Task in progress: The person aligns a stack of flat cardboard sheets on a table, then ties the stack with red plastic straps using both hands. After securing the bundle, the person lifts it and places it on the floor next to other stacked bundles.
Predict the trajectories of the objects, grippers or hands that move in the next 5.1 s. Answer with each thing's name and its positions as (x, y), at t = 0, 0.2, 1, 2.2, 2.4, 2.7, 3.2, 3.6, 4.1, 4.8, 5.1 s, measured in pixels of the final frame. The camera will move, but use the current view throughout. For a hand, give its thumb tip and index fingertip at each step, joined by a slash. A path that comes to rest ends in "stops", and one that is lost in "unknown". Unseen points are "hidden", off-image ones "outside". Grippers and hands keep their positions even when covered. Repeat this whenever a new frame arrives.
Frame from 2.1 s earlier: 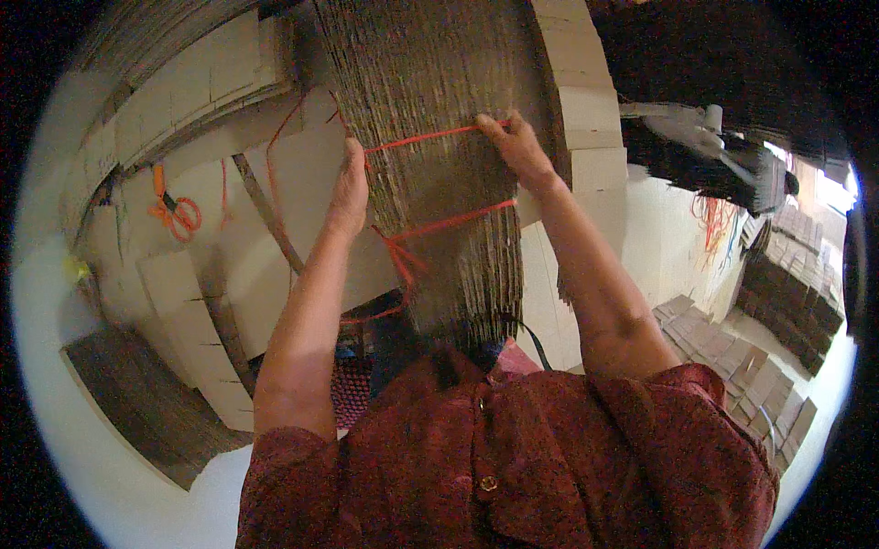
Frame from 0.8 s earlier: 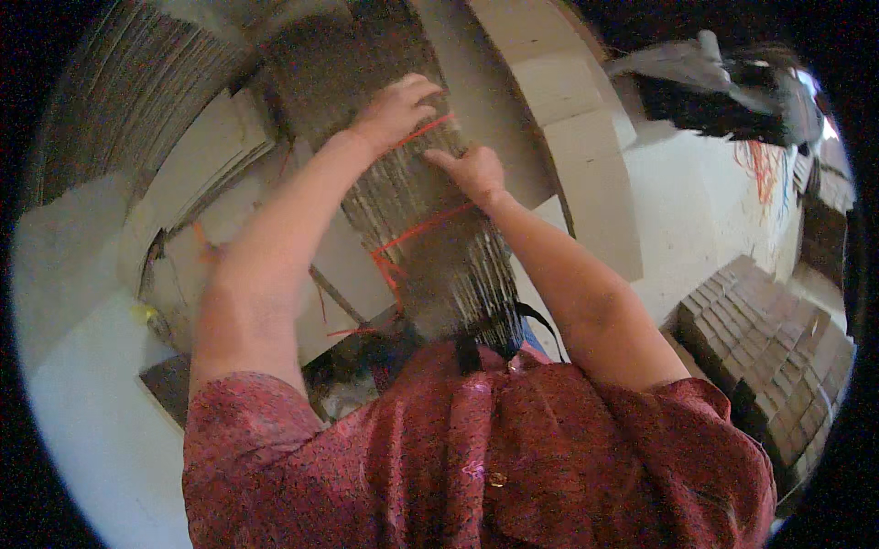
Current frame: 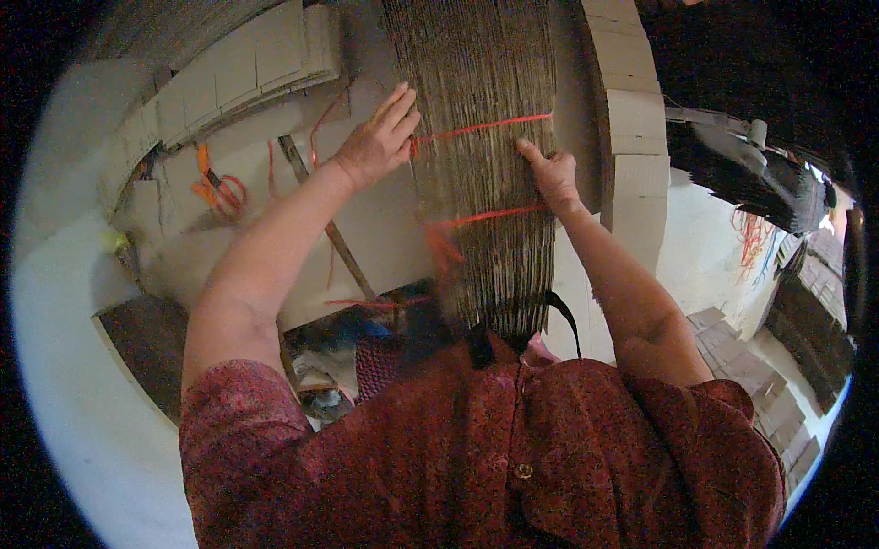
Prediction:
cardboard bundle tied with red straps: (483, 162) (485, 164) (496, 155) stops
orange-handled scissors: (220, 189) (220, 189) (220, 189) (220, 189) (220, 189) (226, 188) (234, 193) (372, 207) (445, 215) (408, 161) (418, 165)
long red plastic strap offcut: (315, 137) (315, 137) (315, 137) (315, 137) (315, 137) (315, 137) (315, 137) (315, 137) (305, 138) (288, 171) (291, 169)
left hand: (403, 139)/(414, 114) (405, 135)/(418, 111) (441, 169)/(418, 149) (308, 221)/(300, 212) (244, 209)/(236, 203) (241, 188)/(241, 191) (246, 193)/(248, 194) (399, 245)/(399, 232) (414, 122)/(415, 120) (396, 149)/(396, 156) (383, 152)/(384, 155)
right hand: (521, 147)/(529, 151) (521, 143)/(528, 145) (535, 136)/(539, 141) (487, 99)/(487, 95) (454, 144)/(452, 138) (422, 221)/(419, 212) (378, 211)/(374, 196) (390, 219)/(390, 188) (447, 196)/(453, 220) (403, 127)/(412, 168) (413, 127)/(417, 166)

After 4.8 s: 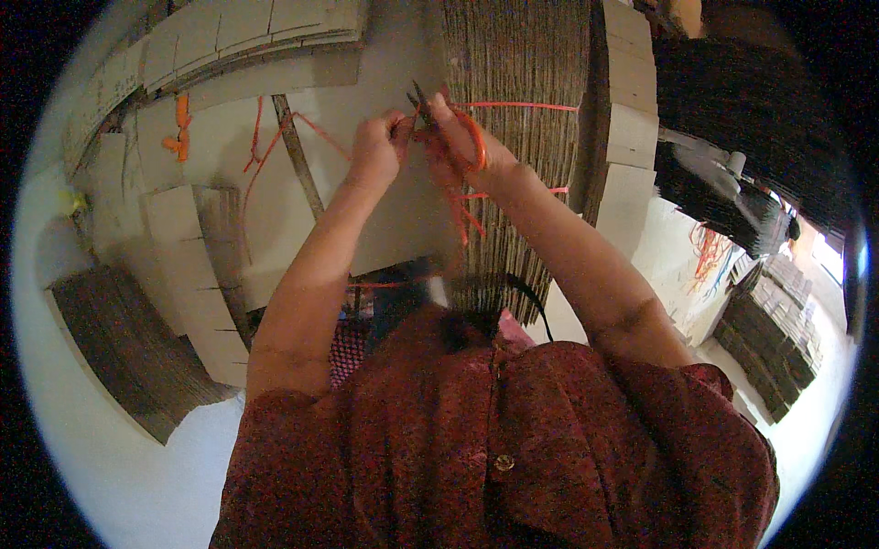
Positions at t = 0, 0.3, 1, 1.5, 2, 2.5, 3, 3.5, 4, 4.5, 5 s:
cardboard bundle tied with red straps: (515, 144) (515, 144) (515, 144) (515, 144) (515, 144) (515, 144) (515, 144) (586, 137) (745, 300) (711, 389) (682, 429)
orange-handled scissors: (446, 133) (455, 139) (514, 279) (471, 254) (416, 226) (340, 199) (337, 183) (540, 222) hidden hidden hidden
long red plastic strap offcut: (282, 130) (280, 131) (317, 199) (330, 200) (210, 122) (252, 102) (252, 102) hidden hidden hidden hidden
short red plastic strap offcut: (385, 284) (385, 284) (437, 237) (407, 230) (102, 64) (169, 110) (169, 110) hidden hidden hidden hidden
left hand: (412, 122)/(408, 129) (392, 124)/(391, 127) (439, 250)/(435, 243) (388, 251)/(391, 244) (80, 122)/(66, 104) (340, 193)/(347, 201) (341, 154)/(325, 158) (486, 166)/(431, 122) (721, 435)/(774, 340) (678, 483)/(722, 454) (669, 477)/(701, 454)
right hand: (432, 100)/(427, 144) (442, 102)/(432, 143) (489, 259)/(493, 279) (452, 235)/(458, 255) (406, 231)/(412, 222) (346, 227)/(354, 185) (555, 138)/(575, 139) (599, 208)/(601, 181) (621, 371)/(606, 330) (637, 401)/(626, 378) (645, 429)/(636, 412)

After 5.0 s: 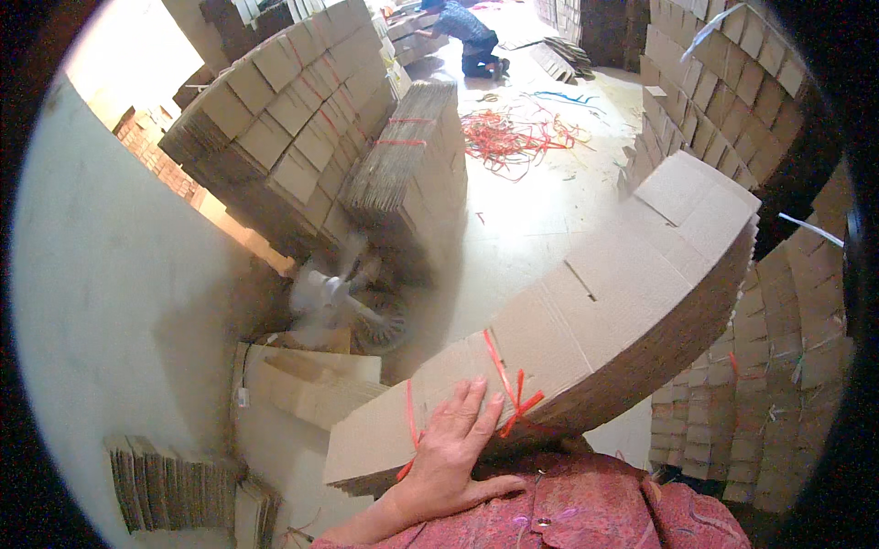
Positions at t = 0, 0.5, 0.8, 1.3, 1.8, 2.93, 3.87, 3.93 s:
cardboard bundle tied with red straps: (556, 357) (573, 276) (594, 236) (571, 176) (478, 122) (410, 140) (415, 149) (415, 149)
left hand: (522, 479)/(499, 395) (540, 352)/(513, 273) (577, 253)/(548, 198) (558, 142)/(529, 121) (464, 77)/(446, 77) (389, 109)/(378, 106) (423, 85)/(404, 85) (421, 84)/(402, 85)
right hand: (567, 413)/(558, 409) (575, 333)/(565, 340) (593, 276)/(581, 290) (589, 188)/(579, 208) (506, 118)/(501, 137) (431, 96)/(438, 116) (471, 90)/(471, 102) (479, 90)/(478, 100)

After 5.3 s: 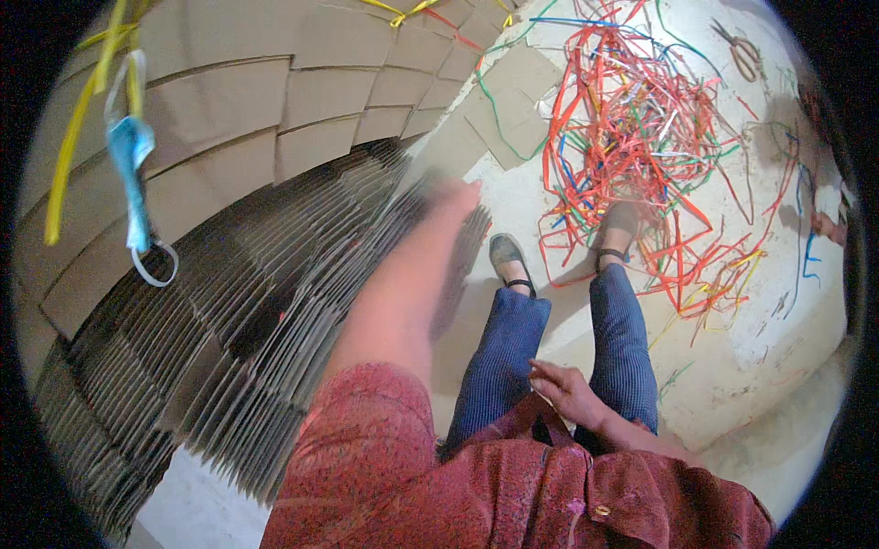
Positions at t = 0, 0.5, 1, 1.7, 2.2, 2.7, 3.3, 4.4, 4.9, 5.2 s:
left hand: (474, 181)/(451, 179) (445, 161)/(420, 164) (418, 169)/(378, 178) (389, 170)/(341, 182) (346, 186)/(305, 211) (280, 214)/(236, 233) (211, 255)/(198, 258) (113, 426)/(94, 422) unknown
right hand: (536, 382)/(532, 362) (560, 373)/(547, 363) (566, 342)/(550, 340) (572, 327)/(558, 328) (586, 321)/(572, 319) (596, 317)/(585, 317) (607, 315)/(597, 317) (639, 277)/(635, 279) (670, 250)/(667, 249) (665, 277)/(660, 274)

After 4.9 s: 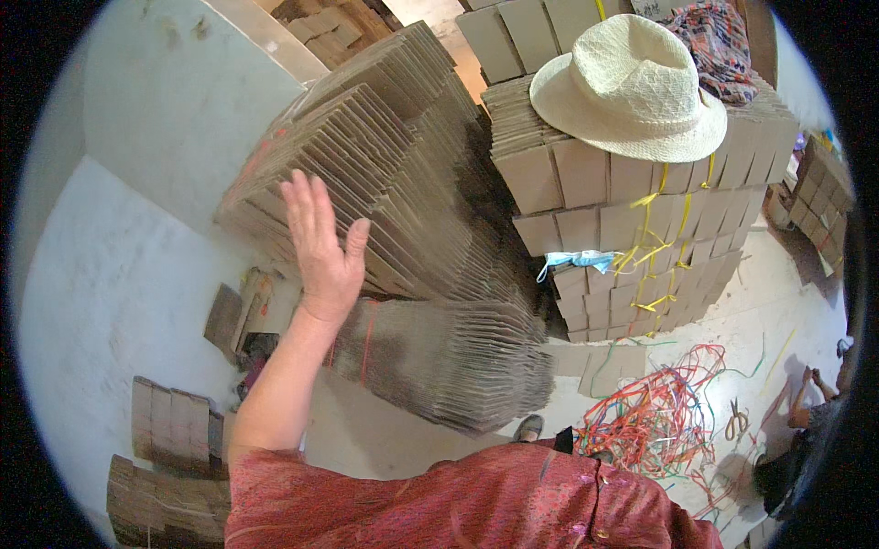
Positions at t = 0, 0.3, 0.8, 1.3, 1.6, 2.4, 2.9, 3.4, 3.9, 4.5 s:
left hand: (371, 222)/(314, 175) (392, 299)/(379, 256) (434, 369)/(430, 334) (435, 348)/(432, 317) (436, 336)/(434, 308) (447, 441)/(468, 436) (445, 411)/(465, 392) (443, 419)/(464, 401) (453, 418)/(471, 408) (471, 400)/(480, 388)
right hand: (629, 467)/(625, 470) (621, 472)/(617, 474) (545, 538)/(542, 537) (486, 528)/(487, 526) (451, 524)/(460, 523) (425, 511)/(430, 513) (425, 518)/(433, 518) (423, 525)/(425, 523) (432, 535)/(438, 535) (427, 519)/(433, 517)

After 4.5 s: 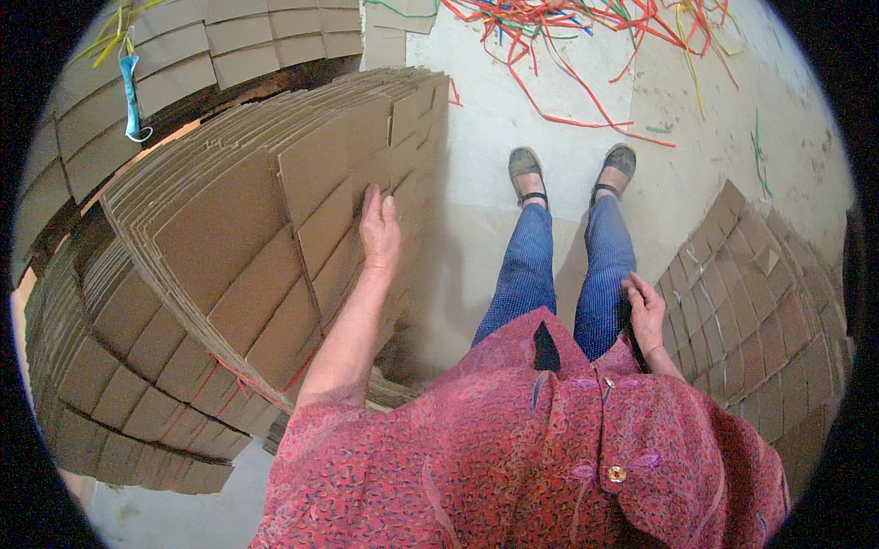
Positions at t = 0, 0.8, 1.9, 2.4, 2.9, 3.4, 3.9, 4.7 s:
left hand: (391, 201)/(377, 186) (452, 177)/(436, 166) (547, 277)/(542, 266) unknown
right hand: (631, 288)/(630, 274) (631, 298)/(629, 286) (665, 277)/(657, 268) (724, 255)/(717, 246) (722, 279)/(717, 266) (721, 326)/(719, 312) (702, 337)/(707, 322) unknown

